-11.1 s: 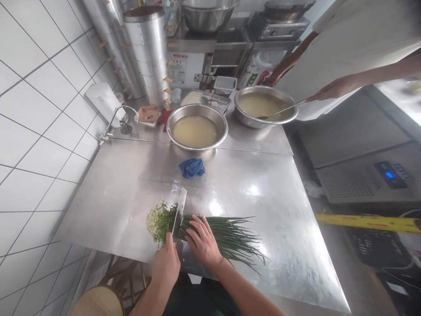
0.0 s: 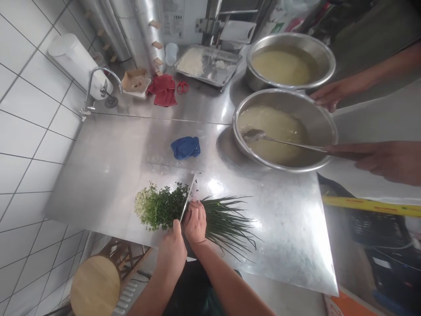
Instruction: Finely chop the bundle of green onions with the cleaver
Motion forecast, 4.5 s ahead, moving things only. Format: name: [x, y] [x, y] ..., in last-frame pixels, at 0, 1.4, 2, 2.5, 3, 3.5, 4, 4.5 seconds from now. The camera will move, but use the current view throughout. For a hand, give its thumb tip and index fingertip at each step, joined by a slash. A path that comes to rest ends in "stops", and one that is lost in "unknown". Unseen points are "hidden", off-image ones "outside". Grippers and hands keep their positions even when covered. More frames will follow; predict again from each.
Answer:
steel cleaver: [188, 198] [186, 199] [188, 210] [189, 198] [193, 206] [191, 211] [193, 197] [197, 196]
left hand: [174, 237]/[177, 226] [174, 238]/[176, 231] [170, 260]/[177, 244] [176, 236]/[179, 228] [176, 246]/[181, 236] [173, 263]/[180, 247] [181, 237]/[183, 229] [183, 237]/[186, 231]
right hand: [190, 211]/[186, 207] [194, 214]/[194, 203] [193, 213]/[192, 205] [194, 214]/[192, 207] stops

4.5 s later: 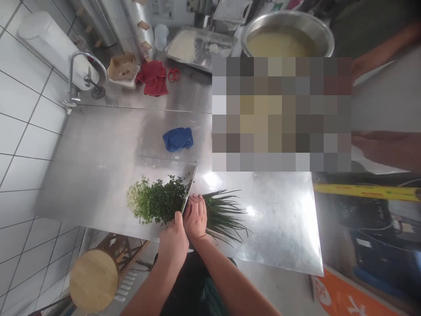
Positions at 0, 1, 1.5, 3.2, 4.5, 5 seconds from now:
steel cleaver: [189, 189] [191, 196] [192, 195] [193, 203] [196, 212] [196, 208]
bundle of green onions: [214, 213] [216, 214] [217, 215] [220, 217] stops
left hand: [176, 229]/[179, 223] [173, 239]/[178, 229] [177, 234]/[181, 224] [174, 247]/[180, 235] [176, 254]/[182, 239] [177, 255]/[183, 240]
right hand: [190, 207]/[187, 202] [191, 207]/[189, 203] [193, 207]/[189, 204] [196, 209]/[194, 204] [199, 210]/[195, 206] [199, 210]/[196, 207]

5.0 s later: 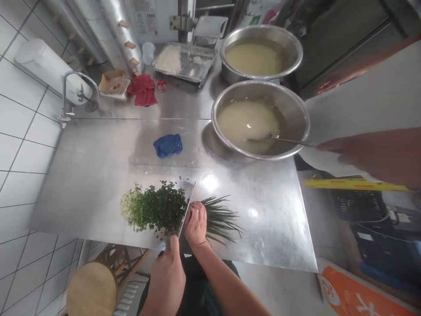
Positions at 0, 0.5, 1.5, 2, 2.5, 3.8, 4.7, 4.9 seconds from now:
steel cleaver: [187, 209] [186, 194] [187, 194] [189, 193] [193, 193] [196, 199] [195, 190] [197, 200]
left hand: [168, 256]/[175, 241] [176, 231]/[176, 223] [175, 232]/[178, 224] [177, 234]/[181, 228] [178, 233]/[182, 224] [179, 238]/[183, 227] [185, 224]/[187, 220] [180, 246]/[185, 233]
right hand: [190, 211]/[187, 208] [192, 213]/[189, 207] [194, 209]/[194, 199] [192, 207]/[192, 199] [194, 207]/[192, 200] [196, 207]/[194, 200] stops

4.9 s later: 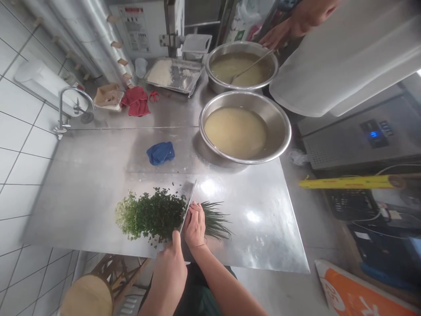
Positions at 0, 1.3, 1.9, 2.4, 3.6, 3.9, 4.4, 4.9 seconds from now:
steel cleaver: [188, 205] [186, 198] [188, 197] [189, 213] [190, 200] [193, 208] [194, 196] [198, 197]
left hand: [172, 251]/[177, 239] [177, 232]/[177, 224] [177, 233]/[179, 228] [175, 260]/[179, 243] [179, 238]/[181, 232] [178, 254]/[182, 240] [183, 233]/[185, 229] [186, 232]/[188, 224]
right hand: [190, 213]/[188, 208] [197, 216]/[192, 210] [195, 217]/[193, 208] [194, 216]/[193, 211] [197, 217]/[195, 211] stops

